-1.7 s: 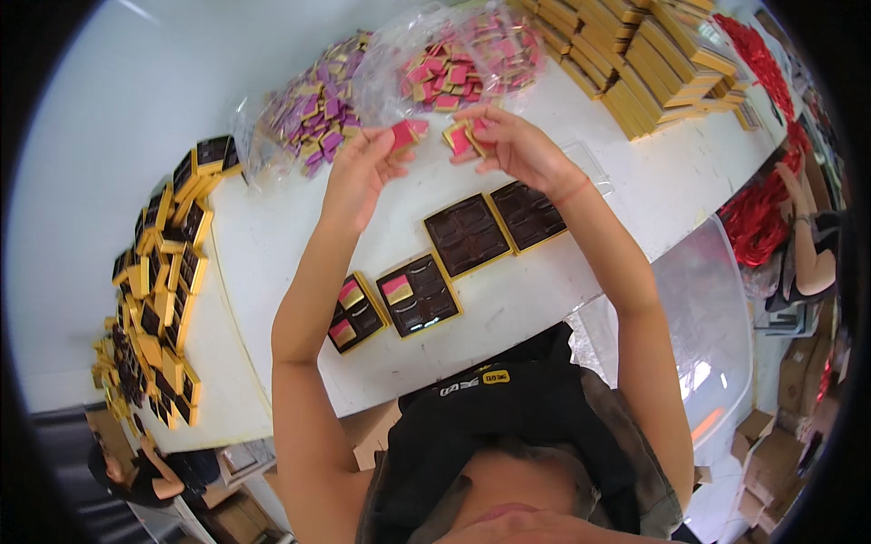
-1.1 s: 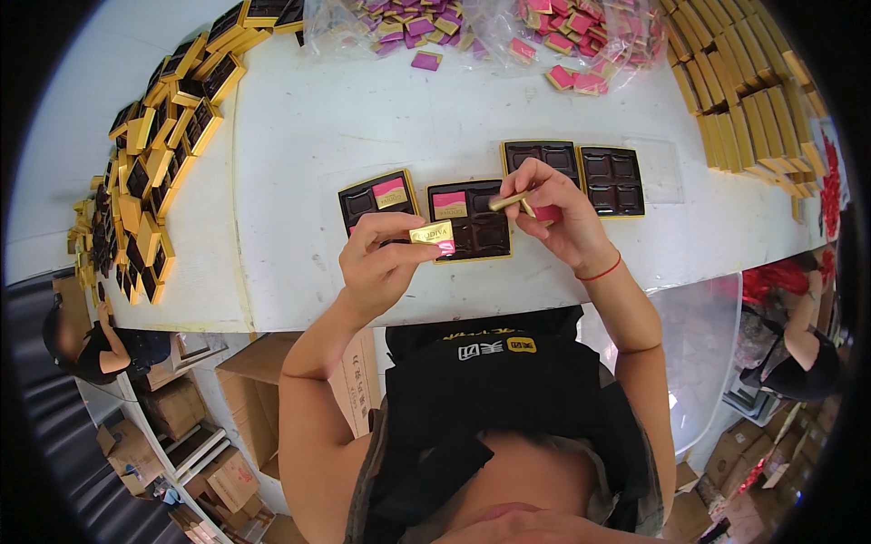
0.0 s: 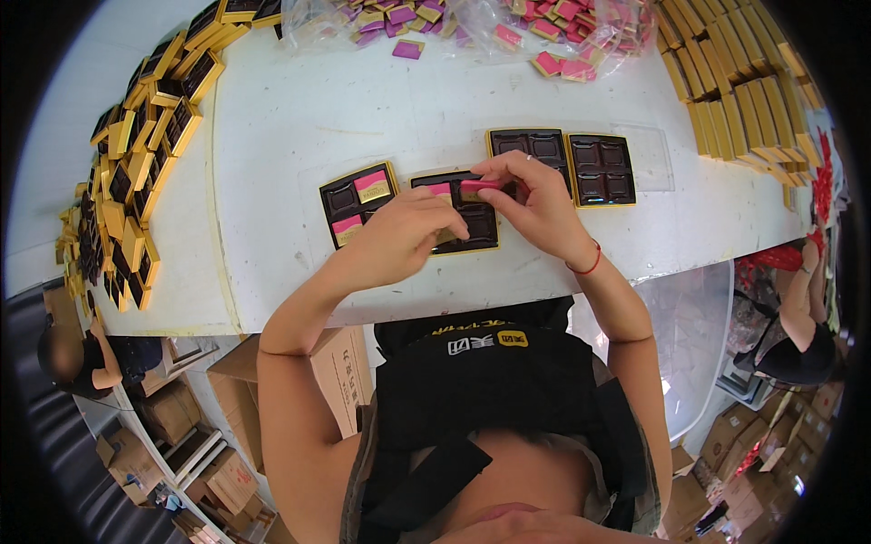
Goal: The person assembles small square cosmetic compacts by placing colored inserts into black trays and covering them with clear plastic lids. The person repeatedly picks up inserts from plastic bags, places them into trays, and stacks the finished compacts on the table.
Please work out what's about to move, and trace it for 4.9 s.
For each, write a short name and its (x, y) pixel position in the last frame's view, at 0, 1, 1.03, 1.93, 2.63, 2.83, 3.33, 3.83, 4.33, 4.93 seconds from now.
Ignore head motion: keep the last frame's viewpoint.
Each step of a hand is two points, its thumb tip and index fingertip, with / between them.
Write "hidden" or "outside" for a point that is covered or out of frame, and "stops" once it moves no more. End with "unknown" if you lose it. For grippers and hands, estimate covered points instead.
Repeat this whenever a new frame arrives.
black tray in gold box: (456, 214) (456, 214) (456, 214) (450, 243) (447, 249) (438, 238) (487, 265) (493, 275) (491, 272) (488, 257)
pink and gold insert: (441, 237) (434, 236) (435, 238) hidden hidden hidden (470, 282) (483, 305) (480, 300) (473, 291)
pink and gold insert: (480, 185) (471, 199) (470, 199) hidden hidden hidden (499, 234) (501, 254) stops
pink and gold insert: hidden hidden hidden hidden (581, 263) (580, 263) (547, 280) hidden hidden hidden
left hand: (432, 231)/(459, 230) (429, 260)/(443, 247) (432, 261)/(442, 250) (417, 225)/(423, 221) (436, 244)/(432, 219) (420, 248)/(417, 223) (448, 274)/(457, 269) (466, 301)/(467, 280) (478, 283)/(481, 255) (478, 263)/(486, 237)
right hand: (487, 191)/(481, 180) (483, 211)/(470, 200) (483, 211)/(472, 201) (481, 288)/(481, 213) (552, 252)/(551, 231) (551, 256)/(551, 237) (513, 286)/(517, 228) (496, 295)/(515, 231) (508, 287)/(518, 235) (508, 279)/(525, 233)

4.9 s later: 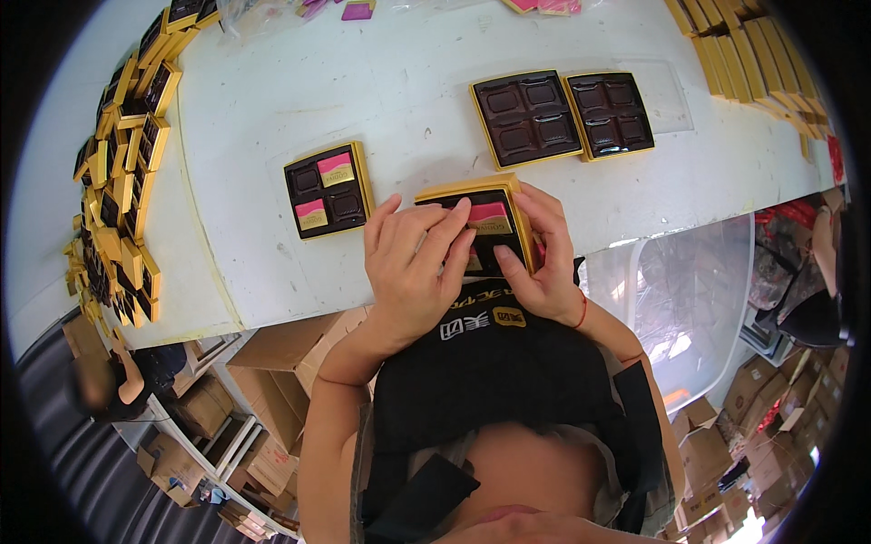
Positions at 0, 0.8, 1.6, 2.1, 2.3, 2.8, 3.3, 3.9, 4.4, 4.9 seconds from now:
black tray in gold box: (474, 227) (474, 224) (460, 219) (459, 218) (456, 218) (441, 225) stops
black tray in gold box: (527, 118) (527, 118) (527, 118) (527, 118) (527, 118) (527, 118) (527, 118) (527, 118) (527, 118) (501, 119)
pink and gold insert: (463, 265) (451, 252) (458, 251) (456, 246) (449, 240) (426, 220) (510, 99) (526, 96) (502, 93) (481, 100)
pink and gold insert: (487, 218) (493, 222) (490, 230) (486, 235) (486, 233) (464, 236) stops
pink and gold insert: hidden hidden hidden hidden hidden (620, 191) (599, 182) (637, 171) (586, 177) (550, 122)
left hand: (463, 234)/(466, 206) (475, 234)/(465, 225) (461, 272)/(460, 232) (451, 252)/(459, 230) (444, 247)/(456, 227) (443, 232)/(443, 243) (498, 101)/(496, 90) (507, 126)/(515, 83) (514, 170)/(521, 97) (479, 170)/(486, 101)
right hand: (501, 248)/(513, 196) (503, 240)/(514, 183) (500, 260)/(496, 234) (494, 263)/(485, 224) (491, 262)/(484, 231) (642, 182)/(612, 128) (630, 159)/(593, 112) (618, 175)/(616, 145) (592, 187)/(576, 152) (555, 132)/(556, 107)

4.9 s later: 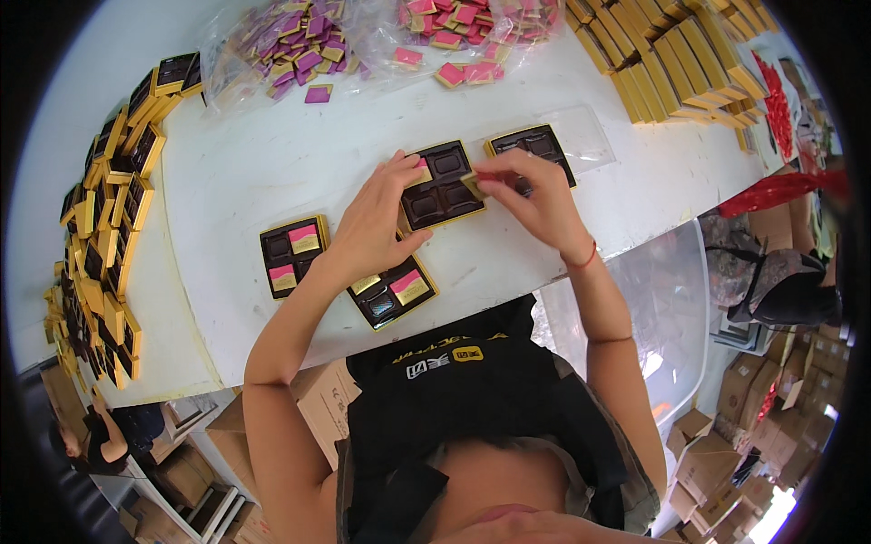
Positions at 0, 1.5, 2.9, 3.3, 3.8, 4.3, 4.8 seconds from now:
black tray in gold box: (531, 158) (531, 158) (531, 158) (531, 158) (531, 158) (525, 177) (458, 181)
pink and gold insert: (478, 182) (444, 198) stops
pink and gold insert: hidden hidden (512, 137) (505, 142) (520, 145) (489, 152) (457, 159)
pink and gold insert: hidden (480, 57) (553, 168) (555, 161) (538, 179) (531, 194) (501, 184)
left hand: (424, 231)/(425, 171) (463, 32)/(456, 18) (504, 142)/(495, 125) (491, 137)/(498, 127) (513, 178)/(530, 128) (505, 191)/(508, 139) (326, 119)/(320, 100)
right hand: (484, 190)/(483, 169) (489, 70)/(468, 58) (555, 169)/(550, 149) (559, 168)/(558, 148) (545, 181)/(538, 167) (539, 217)/(530, 184) (370, 100)/(360, 85)

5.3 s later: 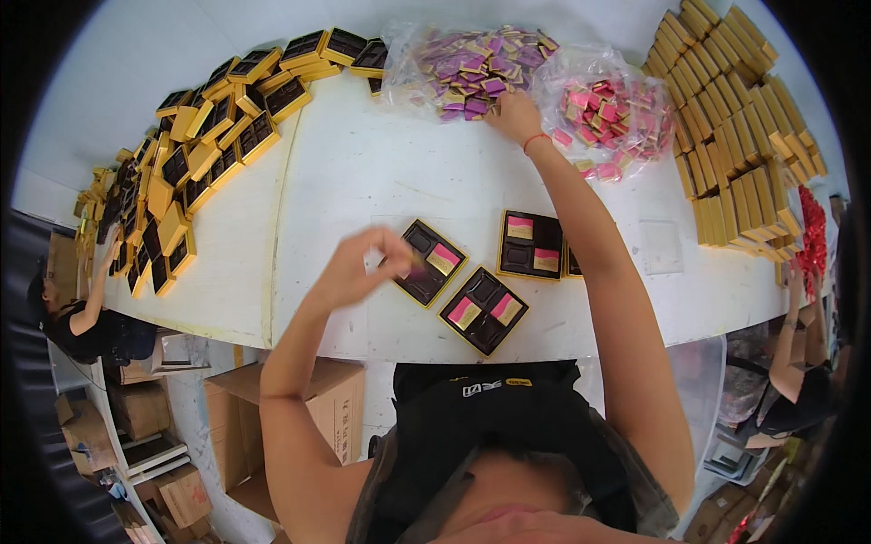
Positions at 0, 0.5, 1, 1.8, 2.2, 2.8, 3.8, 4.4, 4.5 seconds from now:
black tray in gold box: (426, 262) (426, 262) (426, 262) (423, 244) stops
purple and gold insert: (407, 265) (421, 275) (393, 271) (404, 228) (410, 231) (409, 238) stops
purple and gold insert: hidden (504, 113) (437, 230) (463, 259) (449, 254) (433, 252) (451, 248) stops
purple and gold insert: hidden hidden hidden hidden hidden hidden (470, 111) (458, 241) (454, 273)
purple and gold insert: hidden hidden hidden hidden hidden hidden (497, 137) (489, 173) (501, 220)
left hand: (409, 261)/(406, 255) (419, 286)/(410, 280) (399, 280)/(386, 286) (400, 244)/(398, 215) (408, 252)/(408, 216) (404, 249)/(398, 214) (474, 121)/(472, 112) (456, 243)/(467, 229) (454, 278)/(460, 265)
right hand: (492, 116)/(502, 106) (508, 120)/(511, 112) (456, 224)/(435, 203) (477, 266)/(470, 257) (465, 262)/(447, 231) (446, 257)/(419, 241) (508, 124)/(505, 119) (490, 182)/(488, 172) (500, 227)/(492, 213)

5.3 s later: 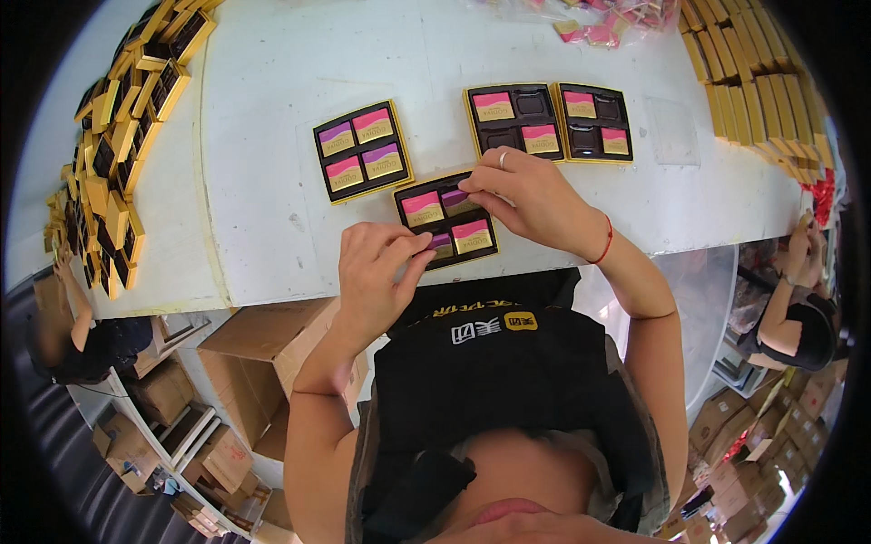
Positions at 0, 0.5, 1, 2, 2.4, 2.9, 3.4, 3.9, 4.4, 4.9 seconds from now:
purple and gold insert: hidden hidden hidden (521, 118) (534, 134) (517, 135) (524, 138) stops
purple and gold insert: hidden hidden hidden (579, 90) (588, 89) (565, 108) (541, 105) (556, 103) stops
purple and gold insert: hidden hidden hidden hidden hidden hidden hidden outside outside (580, 110)
purple and gold insert: hidden hidden hidden hidden hidden hidden hidden hidden outside (629, 106)
left hand: (429, 254)/(425, 240) (430, 283)/(435, 242) (391, 34)/(402, 16) (502, 133)/(485, 103) (516, 170)/(507, 110) (485, 175)/(512, 138) (489, 176)/(503, 150) outside outside (596, 106)/(587, 88)
right hand: (476, 199)/(470, 190) (477, 246)/(460, 213) outside (568, 83)/(547, 68) (576, 81)/(567, 64) (546, 104)/(541, 91) (530, 117)/(525, 103) (458, 19)/(448, 3) outside (629, 109)/(623, 104)

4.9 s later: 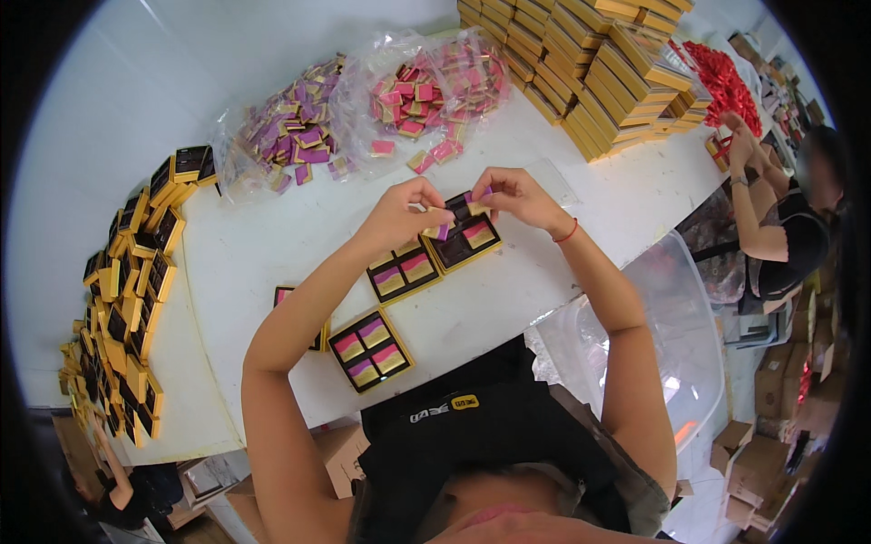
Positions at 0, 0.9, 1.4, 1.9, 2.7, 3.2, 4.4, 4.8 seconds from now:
black tray in gold box: (460, 231) (460, 231) (460, 231) (460, 231) (460, 231) (467, 235) (480, 236) (480, 236)
clear plastic lid: (547, 186) (547, 186) (547, 186) (536, 197) (461, 229) (467, 233) (480, 236) (480, 236)
purple and gold insert: (437, 228) (436, 223) (457, 253) (463, 268) (462, 250) stops
purple and gold insert: (478, 200) (464, 213) (469, 222) (485, 220) stops
left hand: (450, 218)/(440, 206) (442, 219)/(434, 207) (455, 255)/(451, 247) (463, 287)/(458, 258) (429, 291)/(413, 227) (407, 295)/(388, 231) (341, 305)/(342, 273) (443, 377)/(433, 275)
right hand: (483, 200)/(476, 200) (472, 212)/(463, 204) (477, 221)/(471, 213) (543, 234)/(529, 172) (468, 269)/(440, 206) (463, 266)/(437, 212) (591, 370)/(601, 361) (612, 344)/(593, 326)

